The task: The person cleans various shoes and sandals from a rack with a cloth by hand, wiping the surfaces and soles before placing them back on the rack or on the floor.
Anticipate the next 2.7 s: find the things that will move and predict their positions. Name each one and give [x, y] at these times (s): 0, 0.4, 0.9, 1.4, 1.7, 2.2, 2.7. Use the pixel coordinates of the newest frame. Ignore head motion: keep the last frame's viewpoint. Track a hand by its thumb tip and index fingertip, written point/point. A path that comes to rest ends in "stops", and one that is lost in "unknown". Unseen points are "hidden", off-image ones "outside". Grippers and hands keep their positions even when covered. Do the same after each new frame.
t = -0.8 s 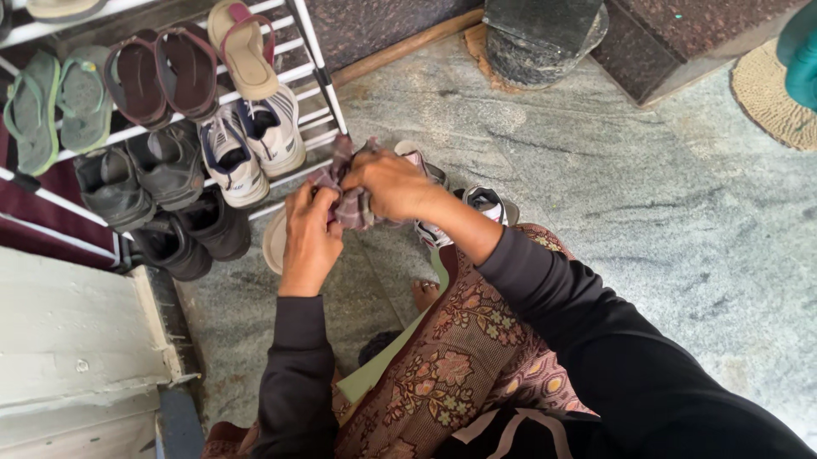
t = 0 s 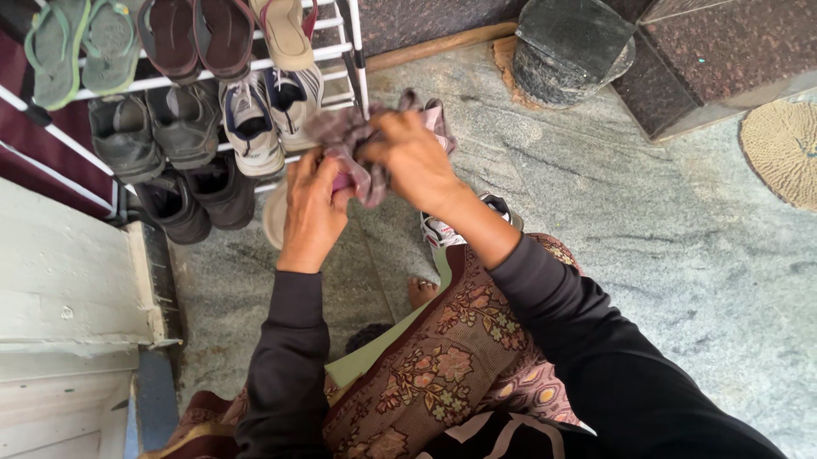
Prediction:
beige sandal with pink strap: [314, 181] [302, 158] [316, 158] [301, 157] [340, 159] [226, 111] [290, 128]
purple checked cloth: [361, 147] [381, 111] [338, 145] [335, 206] [361, 193] [351, 232] [370, 170]
left hand: [351, 193]/[343, 162] [324, 184]/[305, 161] [305, 167]/[287, 166] [309, 157]/[292, 167] [346, 172]/[331, 180] [210, 144]/[216, 165] [310, 159]/[309, 153]
right hand: [387, 156]/[366, 152] [420, 123]/[397, 108] [374, 175]/[348, 151] [374, 215]/[335, 201] [388, 211]/[355, 188] [394, 221]/[340, 211] [400, 162]/[368, 105]

